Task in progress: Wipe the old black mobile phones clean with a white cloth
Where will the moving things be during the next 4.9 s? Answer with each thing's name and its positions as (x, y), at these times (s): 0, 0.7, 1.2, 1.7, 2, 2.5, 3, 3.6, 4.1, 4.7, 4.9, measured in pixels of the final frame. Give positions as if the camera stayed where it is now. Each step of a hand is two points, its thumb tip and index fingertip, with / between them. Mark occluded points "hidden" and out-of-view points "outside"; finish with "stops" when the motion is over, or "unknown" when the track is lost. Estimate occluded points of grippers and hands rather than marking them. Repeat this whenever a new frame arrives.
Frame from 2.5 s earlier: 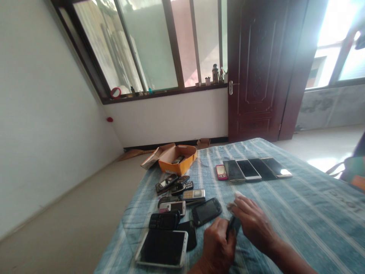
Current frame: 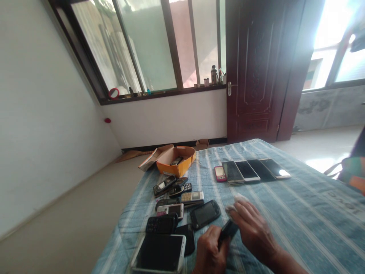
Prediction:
white cloth: (234, 205) (235, 203) (234, 206) (233, 207) (228, 210) (228, 209) (232, 205) (228, 209) (228, 208) (232, 205) (233, 203)
left hand: (223, 237)/(225, 243) (222, 237)/(224, 243) (223, 239)/(225, 242) (223, 240)/(224, 245) (224, 239)/(224, 245) (220, 235)/(224, 241) (221, 231)/(224, 234) (222, 227)/(226, 230) (224, 228)/(228, 226) (222, 229)/(226, 233) (222, 230)/(226, 235)
right hand: (237, 218)/(228, 212) (238, 216)/(229, 210) (237, 217)/(228, 213) (235, 218)/(227, 214) (232, 226)/(222, 221) (235, 221)/(223, 218) (240, 213)/(228, 209) (239, 221)/(226, 213) (240, 219)/(227, 211) (240, 213)/(228, 207) (242, 211)/(230, 205)

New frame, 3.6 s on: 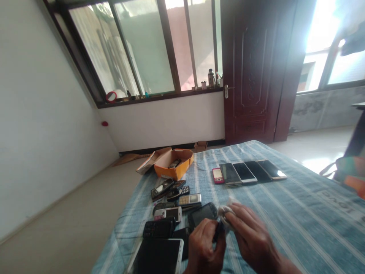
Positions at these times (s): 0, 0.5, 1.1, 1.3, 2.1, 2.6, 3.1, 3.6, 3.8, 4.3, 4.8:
black smartphone: (220, 229) (221, 228) (225, 225) (225, 225) (225, 226) (223, 228) (222, 230) (228, 220) (228, 221) (230, 218) (232, 216)
white cloth: (225, 212) (225, 210) (228, 207) (230, 206) (228, 206) (225, 208) (223, 212) (232, 199) (234, 201) (236, 199) (240, 199)
left hand: (219, 230)/(223, 233) (221, 231)/(225, 228) (219, 232)/(223, 236) (219, 233)/(223, 238) (221, 232)/(223, 241) (220, 231)/(223, 238) (220, 230)/(223, 236) (219, 236)/(224, 240) (221, 237)/(224, 244) (218, 235)/(223, 243) (223, 232)/(226, 238)
right hand: (235, 223)/(223, 215) (236, 221)/(223, 214) (236, 215)/(224, 209) (238, 212)/(226, 207) (237, 216)/(225, 209) (235, 219)/(223, 213) (232, 223)/(221, 214) (240, 209)/(229, 200) (242, 207)/(230, 199) (245, 207)/(233, 196) (247, 206)/(236, 197)

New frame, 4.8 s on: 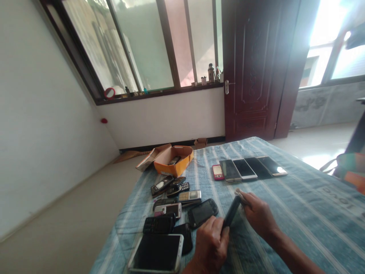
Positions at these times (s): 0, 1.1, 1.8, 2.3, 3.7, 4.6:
black smartphone: (232, 212) (233, 221) (226, 230) (223, 230) (227, 224) (221, 233)
white cloth: (240, 196) (236, 197) (225, 208) (223, 212) (227, 207) (220, 215)
left hand: (222, 228)/(226, 234) (224, 232)/(226, 236) (221, 234)/(223, 242) (220, 233)/(223, 240) (221, 234)/(222, 239) (221, 231)/(223, 236)
right hand: (247, 203)/(236, 194) (241, 206)/(234, 199) (228, 226)/(219, 218) (230, 230)/(218, 221) (237, 218)/(225, 211) (231, 232)/(218, 224)

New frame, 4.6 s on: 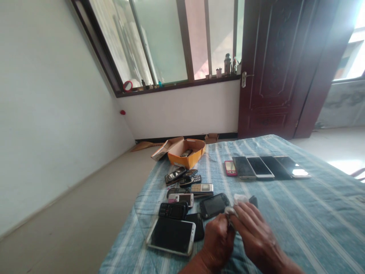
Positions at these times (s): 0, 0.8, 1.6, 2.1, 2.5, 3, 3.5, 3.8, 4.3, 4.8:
black smartphone: (232, 225) (238, 217) (238, 217) (237, 219) (237, 218) (232, 223) (234, 221) (240, 215) (236, 219) (232, 223)
white cloth: (233, 208) (242, 200) (242, 200) (242, 200) (241, 200) (236, 205) (237, 203) (244, 198) (239, 200) (235, 205)
right hand: (244, 225)/(230, 216) (248, 213)/(237, 205) (247, 213)/(237, 205) (246, 215)/(236, 207) (248, 211)/(237, 205) (242, 221)/(231, 213) (244, 219)/(233, 211) (251, 207)/(241, 201) (245, 215)/(235, 208) (241, 220)/(231, 212)

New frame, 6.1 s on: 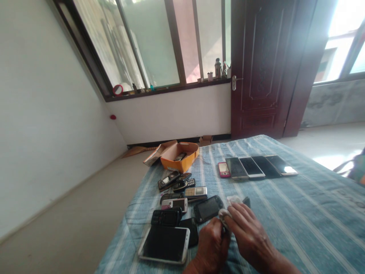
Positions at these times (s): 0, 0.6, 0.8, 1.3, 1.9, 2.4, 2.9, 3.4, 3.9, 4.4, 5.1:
black smartphone: (225, 229) (229, 225) (233, 220) (230, 225) (229, 225) (232, 221) (232, 221) (233, 219) (230, 223) (226, 227) (230, 224)
white cloth: (226, 211) (230, 206) (235, 199) (231, 205) (231, 206) (235, 202) (234, 202) (235, 202) (230, 205) (226, 211) (230, 209)
right hand: (233, 226)/(223, 218) (235, 219)/(225, 212) (243, 208)/(234, 202) (236, 218)/(227, 213) (236, 220)/(226, 213) (241, 212)/(231, 206) (240, 213)/(231, 207) (241, 211)/(232, 206) (237, 217)/(227, 211) (233, 226)/(223, 219) (239, 220)/(229, 214)

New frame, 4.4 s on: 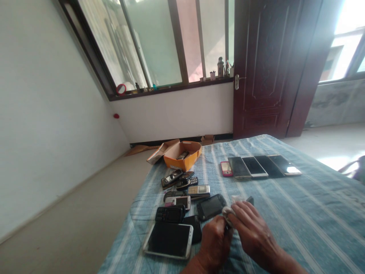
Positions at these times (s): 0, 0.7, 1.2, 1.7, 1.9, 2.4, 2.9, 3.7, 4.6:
black smartphone: (229, 224) (233, 222) (236, 219) (230, 225) (235, 219) (229, 226) (238, 219) stops
white cloth: (229, 209) (233, 206) (238, 202) (231, 209) (237, 203) (230, 212) (242, 200) stops
left hand: (232, 228)/(232, 228) (232, 230)/(230, 231) (228, 232)/(229, 233) (233, 229)/(231, 229) (229, 231)/(230, 232) (235, 229)/(233, 227) (228, 232)/(230, 232) stops
right hand: (236, 223)/(226, 216) (242, 218)/(232, 211) (245, 211)/(237, 206) (237, 223)/(227, 216) (245, 212)/(235, 207) (238, 227)/(227, 220) (249, 211)/(240, 204) (251, 207)/(242, 202) (250, 209)/(239, 203)

